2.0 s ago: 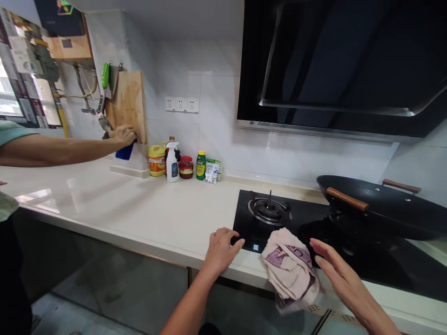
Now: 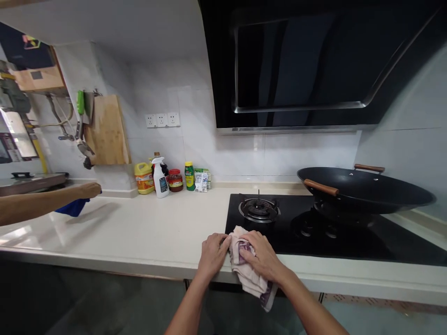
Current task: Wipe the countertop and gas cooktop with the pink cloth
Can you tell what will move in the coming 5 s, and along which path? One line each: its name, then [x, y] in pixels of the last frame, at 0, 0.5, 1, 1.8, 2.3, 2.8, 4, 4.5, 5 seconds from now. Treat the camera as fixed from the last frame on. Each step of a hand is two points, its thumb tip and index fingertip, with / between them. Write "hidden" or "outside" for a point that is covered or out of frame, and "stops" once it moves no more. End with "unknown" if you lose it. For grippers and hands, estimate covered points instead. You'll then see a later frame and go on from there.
pink cloth with purple pattern: [251, 265] [256, 267] [262, 263] [231, 230] [233, 235] [230, 209] [226, 218] [202, 214] [181, 241]
left hand: [228, 238]/[231, 240] [264, 266]/[260, 239] [272, 253]/[266, 238] [226, 220]/[224, 216] [244, 239]/[238, 224] [238, 209]/[231, 201] [232, 218]/[229, 211] [206, 213]/[203, 209] [184, 242]/[184, 232]
right hand: [245, 249]/[242, 244] [293, 253]/[291, 244] stops

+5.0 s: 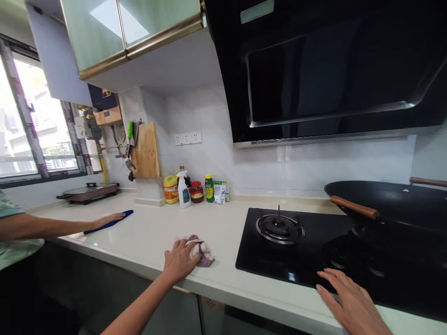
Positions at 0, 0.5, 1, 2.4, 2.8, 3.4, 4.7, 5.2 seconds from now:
pink cloth with purple pattern: [197, 251] [209, 257] [216, 228] [225, 225] [235, 224] [229, 263] hidden [271, 304]
left hand: [199, 253]/[201, 243] [211, 258]/[212, 246] [223, 226]/[218, 222] [230, 224]/[226, 220] [240, 222]/[237, 220] [231, 266]/[232, 254] unknown

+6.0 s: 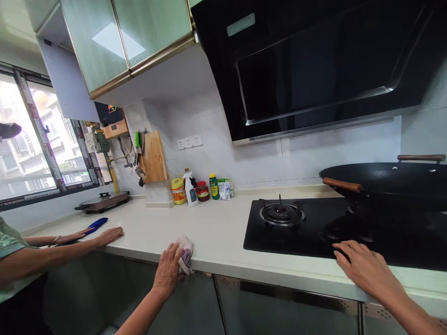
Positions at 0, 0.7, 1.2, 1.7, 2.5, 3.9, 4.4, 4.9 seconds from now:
pink cloth with purple pattern: [184, 255] [251, 267] [320, 277] [250, 268] [197, 261] [236, 267] [204, 264] [214, 251]
left hand: [177, 268]/[185, 249] [265, 284]/[265, 259] [345, 291]/[343, 275] [257, 276]/[262, 265] [203, 274]/[207, 253] [240, 289]/[245, 262] [195, 277]/[208, 251] [215, 241]/[215, 233]

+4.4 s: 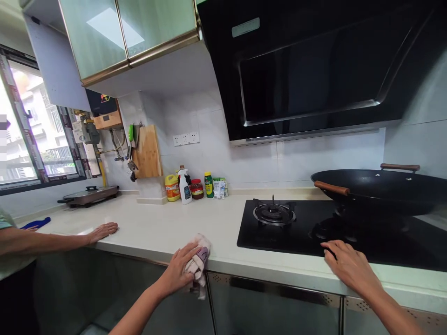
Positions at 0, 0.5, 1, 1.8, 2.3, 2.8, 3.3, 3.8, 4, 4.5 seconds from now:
pink cloth with purple pattern: [197, 262] [206, 249] [236, 235] [240, 242] [244, 243] [270, 256] [274, 243] [301, 264] [306, 259] [298, 243]
left hand: [186, 274]/[201, 249] [208, 239]/[208, 231] [243, 229]/[246, 225] [246, 230]/[244, 226] [252, 242]/[253, 234] [280, 249]/[281, 241] [284, 230]/[276, 229] [321, 269]/[312, 251] [318, 251]/[307, 239] [306, 232]/[297, 228]

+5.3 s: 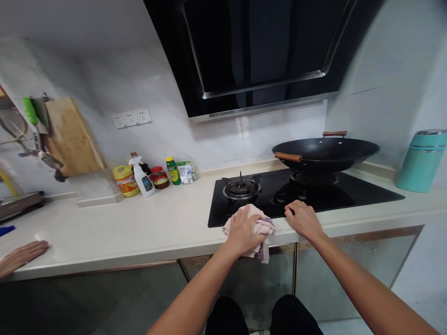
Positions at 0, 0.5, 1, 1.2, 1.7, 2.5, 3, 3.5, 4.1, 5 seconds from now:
pink cloth with purple pattern: [252, 231] [254, 224] [251, 213] [251, 209] [278, 224] [265, 227] [250, 227] [297, 216] [267, 221] [259, 226]
left hand: [263, 237]/[261, 218] [258, 220]/[257, 210] [254, 205]/[252, 201] [254, 201]/[251, 197] [293, 226]/[290, 214] [230, 254]/[233, 223] [230, 249]/[227, 216] [234, 248]/[229, 218] [232, 249]/[228, 219] [231, 243]/[225, 217]
right hand: [288, 209]/[285, 212] [288, 208]/[286, 212] [288, 210]/[285, 211] [286, 208]/[284, 211] [292, 200]/[284, 205] [252, 225]/[252, 212] [248, 224]/[244, 217] [284, 202]/[291, 199] [256, 211]/[257, 207] [257, 224]/[256, 219]

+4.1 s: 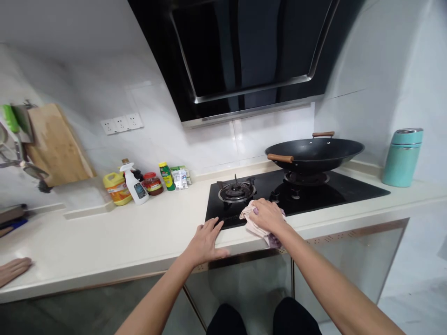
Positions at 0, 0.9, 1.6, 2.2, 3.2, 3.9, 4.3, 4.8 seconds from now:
pink cloth with purple pattern: [262, 223] [255, 228] [242, 236] [310, 226] [257, 239] [263, 240] [234, 242] [245, 247]
left hand: [228, 254]/[223, 223] [227, 248]/[221, 221] [227, 246]/[221, 223] [228, 246]/[221, 223] [227, 247]/[222, 224] [229, 245]/[222, 224] [227, 244]/[220, 218] [244, 262]/[244, 234]
right hand: [251, 214]/[252, 210] [253, 227]/[251, 221] [240, 246]/[239, 231] [315, 238]/[311, 220] [265, 250]/[256, 233] [258, 251]/[249, 228] [232, 260]/[224, 233] [266, 221]/[257, 217]

